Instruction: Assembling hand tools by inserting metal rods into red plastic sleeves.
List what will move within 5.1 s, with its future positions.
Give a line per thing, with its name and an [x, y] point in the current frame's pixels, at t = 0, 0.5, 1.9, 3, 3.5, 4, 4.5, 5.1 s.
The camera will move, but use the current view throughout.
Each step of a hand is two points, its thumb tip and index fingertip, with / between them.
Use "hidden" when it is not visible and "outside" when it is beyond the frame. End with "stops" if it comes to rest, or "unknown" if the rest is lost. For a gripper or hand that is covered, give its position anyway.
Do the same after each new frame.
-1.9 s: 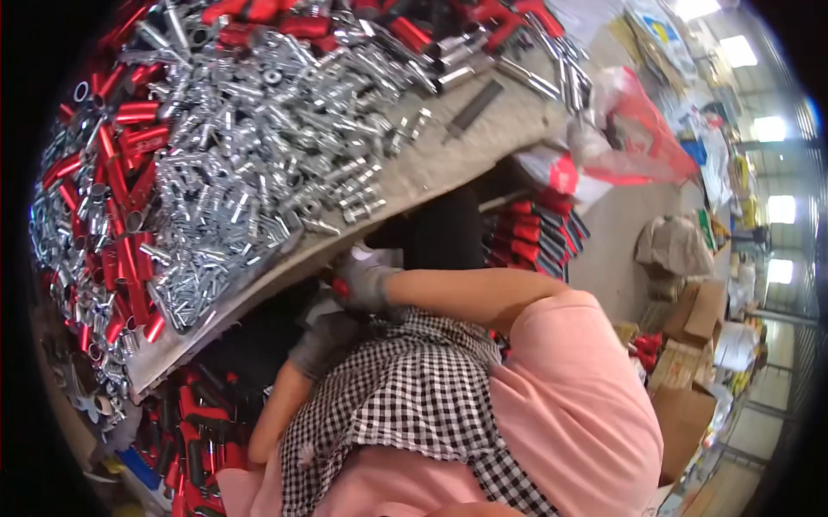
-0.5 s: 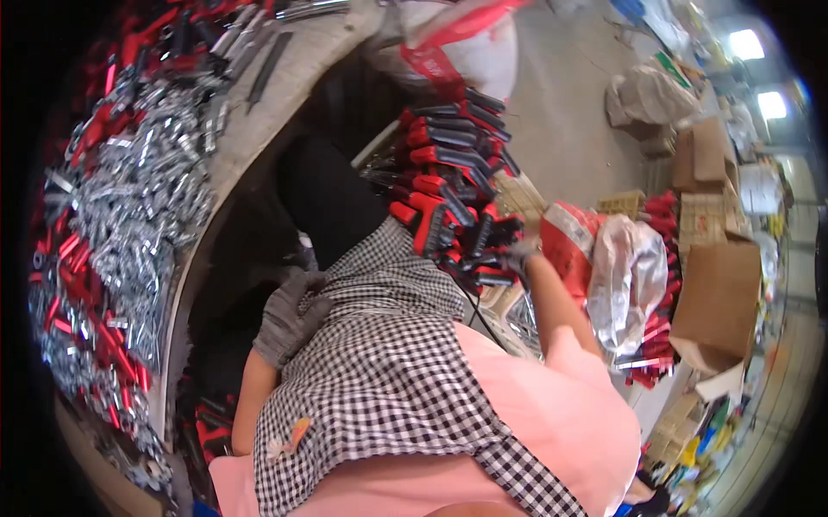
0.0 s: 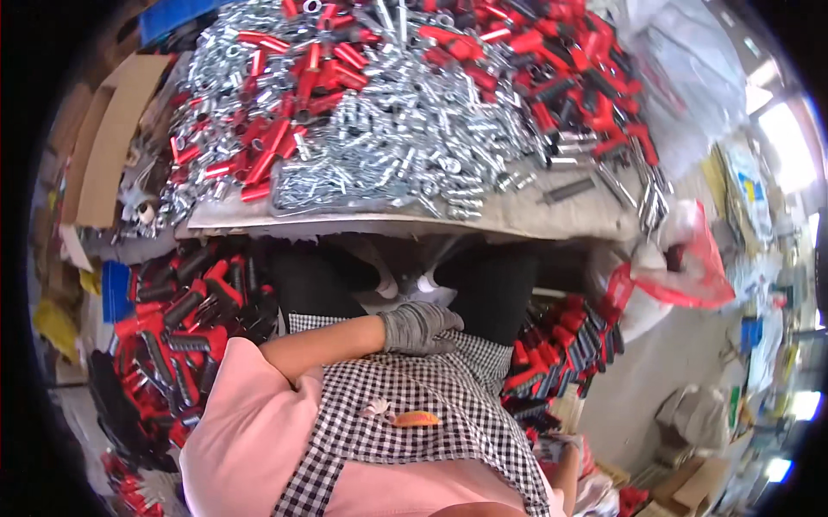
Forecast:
silver metal rod: hidden hidden [430, 8] [378, 241] [378, 232] [391, 242] [388, 224] [398, 221]
small silver metal fitting: hidden hidden hidden [349, 195] [352, 183] [380, 214] [380, 193] [387, 188]
left hand: [452, 350]/[458, 327] [432, 292]/[439, 273] [318, 154]/[304, 127] [370, 216]/[369, 179] [361, 196]/[363, 160] [383, 234]/[388, 188] [252, 115]/[240, 116] [237, 101]/[231, 105]
right hand: [544, 424]/[547, 423] [487, 253]/[485, 231] [418, 25]/[431, 22] [377, 247]/[367, 233] [375, 252]/[371, 233] [378, 265]/[373, 239] [389, 249]/[383, 222] [392, 246]/[393, 226]

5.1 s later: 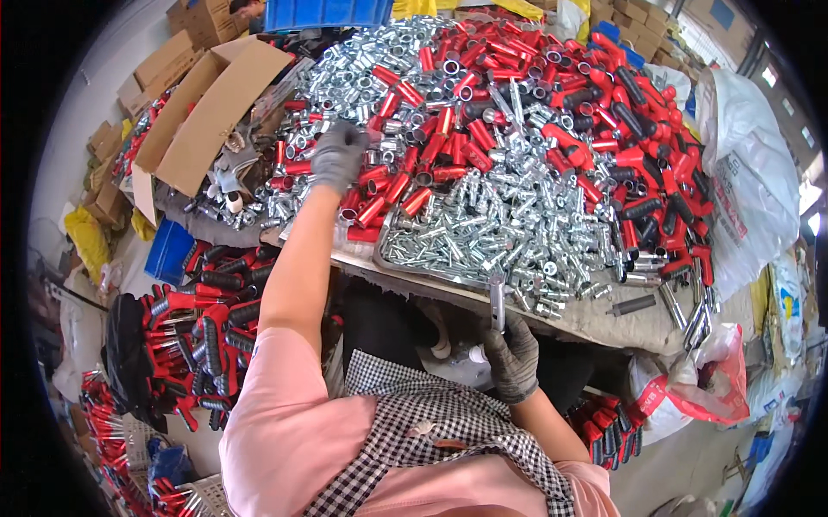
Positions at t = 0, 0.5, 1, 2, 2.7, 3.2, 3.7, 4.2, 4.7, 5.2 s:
silver metal rod: [498, 310] [472, 345] [484, 319] [504, 311] [511, 364] [620, 374] [605, 376] [550, 378] [498, 384] [502, 360]
short silver metal sleeve: [361, 134] [457, 331] [476, 298] [464, 280] [489, 354] [622, 348] [609, 352] [531, 357] hidden hidden
long steel tube: hidden hidden hidden hidden hidden [664, 265] [652, 289] [510, 314] [463, 369] [474, 336]
left hand: [365, 136]/[357, 137] [457, 353]/[469, 333] [447, 292]/[467, 241] [403, 225]/[427, 210] [484, 371]/[498, 355] [647, 301]/[659, 278] [659, 278]/[673, 240] [487, 312]/[495, 274] [435, 381]/[450, 353] [434, 273]/[433, 259]
right hand: [489, 331]/[490, 312] [451, 371]/[465, 302] [485, 338]/[471, 309] [493, 324]/[502, 297] [498, 373]/[512, 332] [614, 381]/[613, 373] [600, 385]/[602, 374] [544, 393]/[553, 373] [470, 400]/[495, 347] [482, 369]/[486, 346]

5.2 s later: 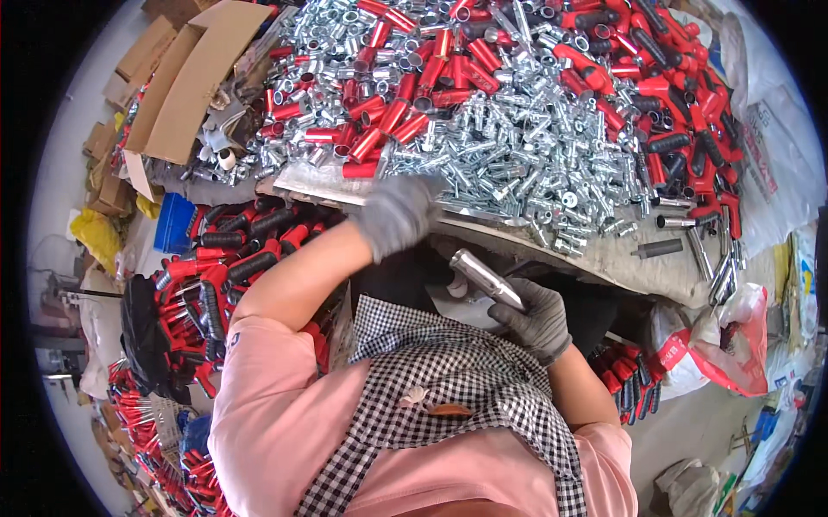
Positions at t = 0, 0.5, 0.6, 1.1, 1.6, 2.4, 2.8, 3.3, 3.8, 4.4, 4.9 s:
silver metal rod: [514, 301] [520, 294] [516, 293] [507, 319] hidden hidden hidden hidden hidden hidden hidden
long steel tube: [481, 275] [485, 266] [481, 266] [480, 300] [487, 301] [520, 262] [534, 266] [490, 292] [434, 319] hidden hidden
small metal pin: hidden [413, 161] [426, 187] [477, 273] hidden hidden hidden hidden hidden hidden hidden
red cylindrical sleeve: hidden hidden hidden hidden hidden hidden [451, 63] [478, 246] [446, 267] [447, 245] [496, 274]
left hand: [434, 207]/[432, 191] [411, 166]/[414, 148] [423, 193]/[426, 186] [472, 252]/[470, 259] [460, 298]/[467, 289] [487, 112]/[480, 102] [470, 68]/[462, 61] [466, 233]/[488, 210] [443, 270]/[464, 256] [460, 278]/[455, 260] [503, 298]/[499, 272]
right hand: [491, 312]/[496, 286] [491, 299]/[500, 279] [488, 301]/[496, 280] [480, 324]/[495, 284] [488, 318]/[498, 283] [527, 313]/[533, 277] [539, 319]/[534, 282] [499, 319]/[478, 289] [497, 230]/[502, 214] [516, 138]/[508, 119] [560, 282]/[561, 210]

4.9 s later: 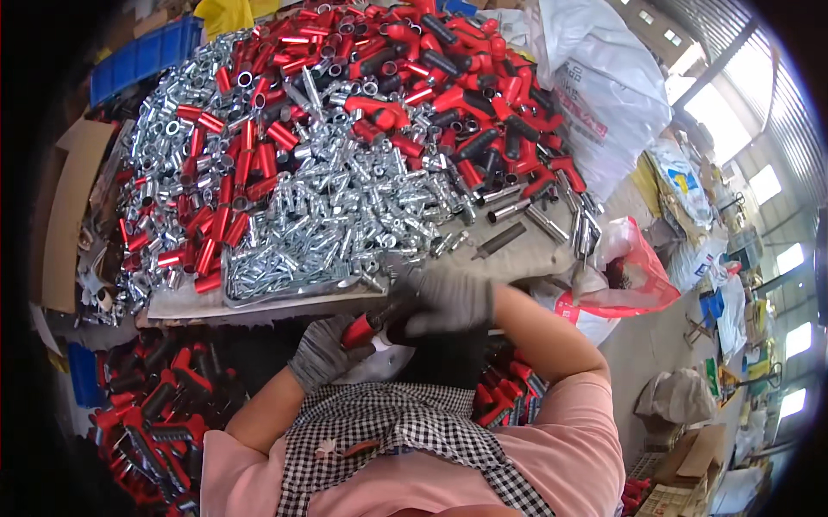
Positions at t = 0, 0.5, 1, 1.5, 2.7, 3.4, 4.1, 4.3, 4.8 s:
long steel tube: hidden hidden [276, 343] [306, 414] hidden [271, 324] [273, 351] [271, 317] [259, 325]
red cylindrical sleeve: [358, 332] [350, 329] [360, 332] [372, 397] [355, 349] [364, 345] [360, 368] [363, 347] [347, 350]
black coil spring: [392, 311] [369, 307] [396, 326] hidden hidden hidden hidden hidden hidden
red and black pistol grip handle: hidden [517, 101] [451, 316] [426, 359] [406, 391] [418, 352] [410, 377] [410, 376] [392, 361]
left hand: [372, 351]/[361, 330] [365, 348]/[352, 320] [347, 346]/[340, 319] [361, 429]/[360, 411] [322, 337]/[325, 317] [335, 357]/[332, 336] [336, 384]/[332, 358] [325, 361]/[329, 323] [321, 347]/[313, 333]
right hand: [414, 318]/[389, 256] [506, 117]/[525, 96] [455, 342]/[433, 307] [424, 386]/[398, 392] [400, 361]/[370, 363] [409, 374]/[394, 352] [405, 387]/[389, 366] [403, 381]/[387, 360] [386, 382]/[371, 355]

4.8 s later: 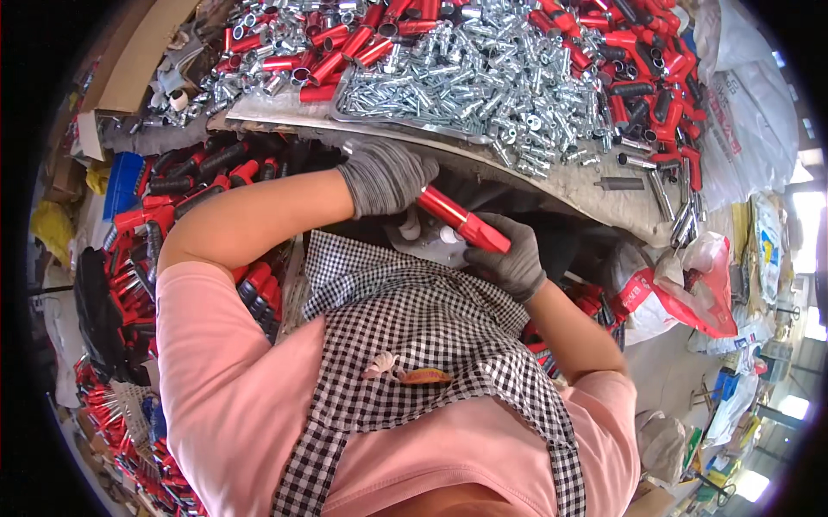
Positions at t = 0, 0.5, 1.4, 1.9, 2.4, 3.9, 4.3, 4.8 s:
long steel tube: [354, 151] [397, 75] [450, 216] [456, 224] [455, 224] [444, 247] stops
red cylindrical sleeve: [442, 208] [412, 163] hidden hidden hidden hidden hidden hidden
red and black pistol grip handle: [488, 237] [425, 235] [360, 270] hidden hidden hidden hidden hidden
silver metal nozzle tip: hidden hidden [578, 172] [479, 217] [475, 219] [490, 230] stops
left hand: [414, 196]/[410, 180] [379, 67]/[394, 57] [454, 229]/[455, 229] [473, 242]/[478, 217] [464, 243]/[468, 226] [458, 273]/[451, 244] [459, 276]/[454, 247] [460, 275]/[471, 239]
right hand: [472, 255]/[467, 223] [409, 251]/[436, 183] [579, 178]/[571, 163] [492, 226]/[494, 172] [593, 146]/[599, 118] [481, 246]/[477, 182] [487, 237]/[487, 185] [477, 247]/[471, 202]

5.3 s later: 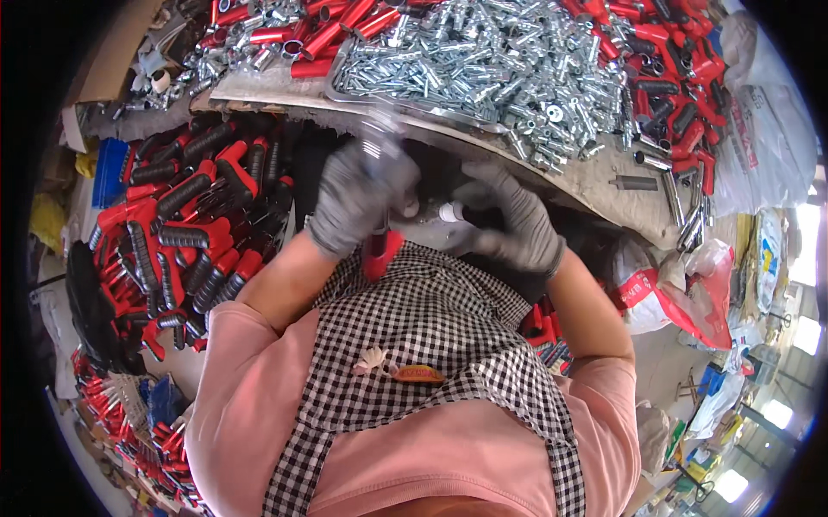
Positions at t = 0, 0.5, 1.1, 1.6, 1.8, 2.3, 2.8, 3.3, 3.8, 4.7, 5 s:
long steel tube: [379, 162] hidden hidden hidden hidden hidden hidden hidden hidden [577, 350] hidden
red cylindrical sleeve: [379, 222] hidden hidden hidden hidden hidden hidden hidden hidden [603, 395] [579, 409]
red and black pistol grip handle: [379, 255] [488, 244] [476, 238] hidden hidden hidden hidden hidden [463, 207] [627, 432] [588, 424]
silver metal nozzle tip: [382, 116] hidden hidden hidden hidden hidden hidden hidden hidden [549, 296] hidden
silver threaded end cap: [380, 134] hidden hidden hidden hidden hidden hidden hidden hidden [557, 311] hidden
left hand: [408, 176]/[401, 172] [489, 214]/[491, 215] [476, 212]/[480, 212] [433, 229]/[433, 217] [424, 241]/[428, 227] [449, 225]/[443, 218] [429, 213]/[423, 202] [429, 245]/[434, 231] [436, 249]/[448, 240] [526, 267]/[543, 230] [503, 288]/[500, 280]
right hand: [470, 257]/[461, 179] [485, 232]/[481, 228] [465, 217]/[463, 215] [447, 169]/[442, 168] [452, 175]/[449, 173] [453, 169]/[450, 165] [430, 188]/[428, 179] [436, 194]/[432, 181] [461, 223]/[452, 198] [608, 445]/[625, 403] [576, 422]/[583, 418]

